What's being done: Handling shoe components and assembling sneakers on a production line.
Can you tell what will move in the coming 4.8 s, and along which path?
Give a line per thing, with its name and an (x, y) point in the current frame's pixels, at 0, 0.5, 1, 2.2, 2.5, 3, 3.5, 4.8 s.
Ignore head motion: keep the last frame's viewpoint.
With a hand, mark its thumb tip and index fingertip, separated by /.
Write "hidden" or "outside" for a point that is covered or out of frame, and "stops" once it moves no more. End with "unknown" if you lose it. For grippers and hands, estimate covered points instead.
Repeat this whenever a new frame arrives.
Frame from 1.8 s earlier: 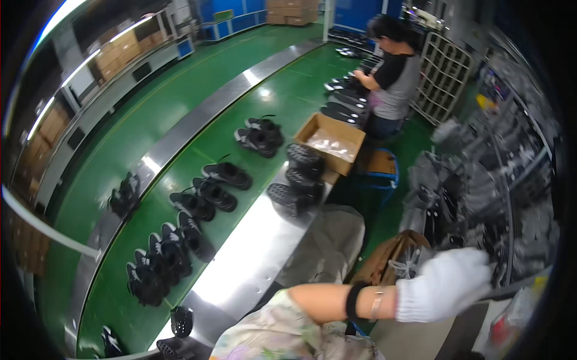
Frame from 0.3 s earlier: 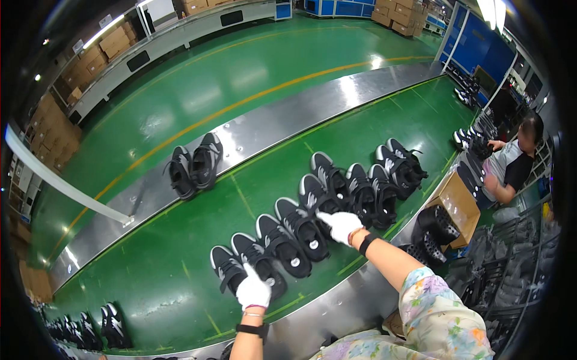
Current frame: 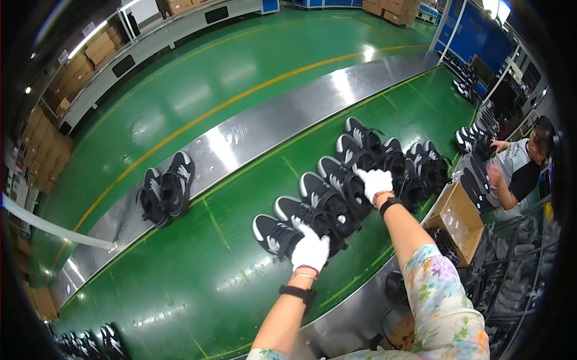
black and grey sneaker: (278, 238) (277, 247) (269, 349) outside stops
black and grey sneaker: (307, 224) (302, 224) (304, 342) (321, 345) stops
black and grey sneaker: (326, 204) (314, 209) stops
black and grey sneaker: (343, 186) (332, 193) stops
black and grey sneaker: (355, 158) (343, 168) stops
black and grey sneaker: (365, 139) (355, 146) stops
black perforated shoe insert: (413, 288) (413, 288) (413, 288) (413, 288) (411, 286) (398, 288) (407, 291) outside
left hand: (326, 239)/(292, 222) (312, 267)/(304, 252) (294, 358)/(292, 351) (404, 325)/(422, 301) (406, 297)/(415, 284) (394, 293)/(401, 282) (398, 308)/(407, 302) outside/(293, 357)
right hand: (366, 180)/(359, 173) (341, 233)/(340, 230) (318, 357)/(318, 353) (353, 316)/(356, 302) (349, 296)/(351, 283) (354, 315)/(366, 300) (396, 324)/(411, 319) outside

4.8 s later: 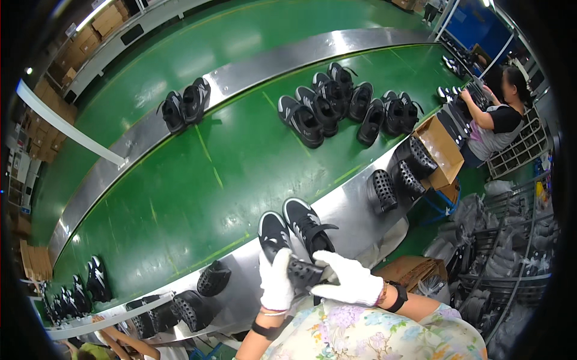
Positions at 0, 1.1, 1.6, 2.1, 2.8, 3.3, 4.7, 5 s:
black and grey sneaker: (308, 229) (307, 224) (308, 215) (295, 215) (297, 208) (299, 218) (303, 234) (300, 238)
black perforated shoe insert: (305, 273) (327, 248) (323, 221) hidden hidden hidden (348, 213) (348, 213)
left hand: (288, 254)/(282, 243) (299, 242)/(298, 229) (304, 216)/(301, 223) (300, 232)/(296, 223) (298, 234)/(297, 220) (300, 238)/(298, 230) (309, 262)/(294, 245) (305, 261)/(290, 242)
right hand: (317, 288)/(317, 262) (334, 254)/(341, 241) (332, 226)/(340, 215) (311, 247)/(315, 228) (304, 239)/(304, 235) (299, 239)/(305, 229) (432, 200)/(431, 193) (411, 199)/(409, 195)

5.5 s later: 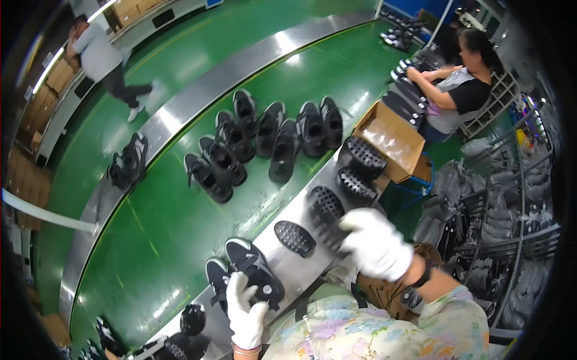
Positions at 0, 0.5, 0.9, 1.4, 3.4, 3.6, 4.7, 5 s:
black and grey sneaker: (254, 272) (247, 272) (250, 273) (253, 278) (265, 268) (271, 259) (263, 254) (263, 262)
black perforated shoe insert: (330, 220) (270, 301) (299, 300) (276, 301) hidden hidden hidden hidden
left hand: (266, 302)/(236, 276) (262, 293)/(260, 283) (268, 301)/(247, 284) (256, 289)/(248, 280) (269, 290)/(262, 278) (270, 287)/(265, 276) (280, 277)/(271, 270) (203, 312)/(185, 311)
right hand: (352, 249)/(348, 244) (271, 310)/(268, 297) (313, 311)/(313, 295) (283, 311)/(290, 297) (293, 272)/(289, 263) (305, 259)/(295, 257) (285, 275)/(285, 256) (291, 262)/(287, 249)

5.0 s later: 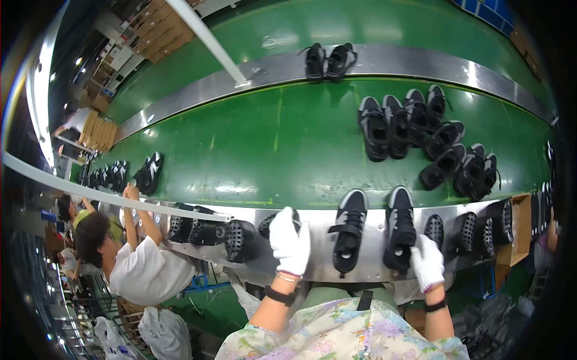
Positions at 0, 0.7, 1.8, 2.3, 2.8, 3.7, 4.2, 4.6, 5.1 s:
black perforated shoe insert: (275, 225) (295, 242) (273, 239) (258, 245) (237, 244) stops
stack of black perforated inserts: (241, 240) (241, 240) (229, 241) (209, 238) stops
stack of black perforated inserts: (206, 229) (206, 229) (221, 245) (224, 280) (248, 296) hidden hidden hidden hidden
left hand: (314, 224)/(299, 210) (263, 274)/(258, 264) (235, 259)/(207, 257) (239, 290)/(213, 293) (265, 310)/(236, 295) (284, 256)/(266, 239) (297, 239)/(281, 222) (309, 230)/(295, 211) (308, 230)/(296, 212)
right hand: (417, 248)/(423, 235) (297, 253)/(300, 229) (255, 271)/(267, 228) (251, 265)/(252, 235) (248, 246)/(251, 231) outside unknown

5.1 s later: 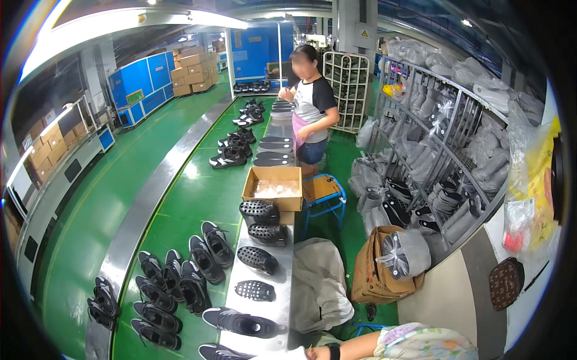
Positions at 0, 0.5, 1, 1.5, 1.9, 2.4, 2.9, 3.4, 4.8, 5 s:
black and grey sneaker: (221, 353) (221, 353) (221, 353) (221, 353) (221, 353) (221, 353) (226, 357) outside outside outside
black perforated shoe insert: hidden hidden hidden hidden outside outside (270, 355) hidden hidden hidden
right hand: outside outside outside outside outside outside (275, 357)/(276, 345) outside/(244, 359) (240, 359)/(235, 359) (239, 359)/(232, 359)

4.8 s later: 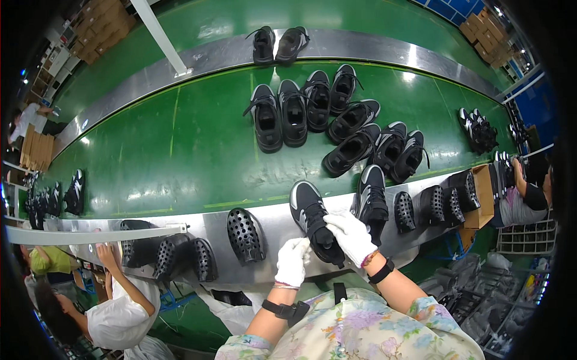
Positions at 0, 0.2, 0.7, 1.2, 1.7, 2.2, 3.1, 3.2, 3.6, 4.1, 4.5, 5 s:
black and grey sneaker: (316, 222) (316, 221) (326, 220) (183, 163) (181, 164) (177, 150) stops
black and grey sneaker: (371, 203) (371, 203) (371, 216) (246, 142) (204, 147) stops
black and grey sneaker: (266, 118) (266, 118) (266, 118) (266, 118) (266, 118) (266, 118) (266, 118) (266, 118) (256, 104) (279, 111) (303, 119) (325, 165)
black and grey sneaker: (292, 112) (292, 112) (292, 112) (292, 112) (292, 112) (292, 112) (292, 112) (292, 112) (286, 109) (303, 120) (325, 135) (349, 177)
black and grey sneaker: (317, 101) (317, 101) (317, 101) (317, 101) (317, 101) (317, 101) (317, 101) (317, 101) (317, 101) (350, 110) (352, 115) (352, 115)
black and grey sneaker: (343, 89) (343, 89) (343, 89) (343, 89) (343, 89) (343, 89) (343, 89) (343, 89) (343, 89) (380, 108) (379, 117) (379, 117)
black and grey sneaker: (352, 121) (352, 121) (352, 121) (352, 121) (352, 121) (352, 121) (353, 119) (359, 115) (399, 119) stops
black and grey sneaker: (352, 149) (352, 149) (352, 149) (352, 149) (352, 149) (347, 148) (415, 135) stops
left hand: (305, 239)/(307, 239) (312, 245)/(310, 244) (315, 232)/(301, 227) (175, 171)/(166, 173) (174, 173)/(165, 171) (270, 144)/(261, 114) (299, 152)/(287, 128) (297, 152)/(284, 129) (290, 149)/(280, 138) (295, 158)/(285, 150) (317, 173)/(309, 164) (335, 213)/(324, 203)
right hand: (330, 226)/(328, 219) (332, 227)/(330, 218) (372, 256)/(376, 243) (245, 191)/(247, 184) (229, 176)/(227, 169) (323, 175)/(329, 161) (338, 138)/(339, 127) (359, 135)/(359, 129) (327, 124)/(329, 100) (355, 134)/(363, 132) (360, 185)/(366, 169) (399, 231)/(399, 219)

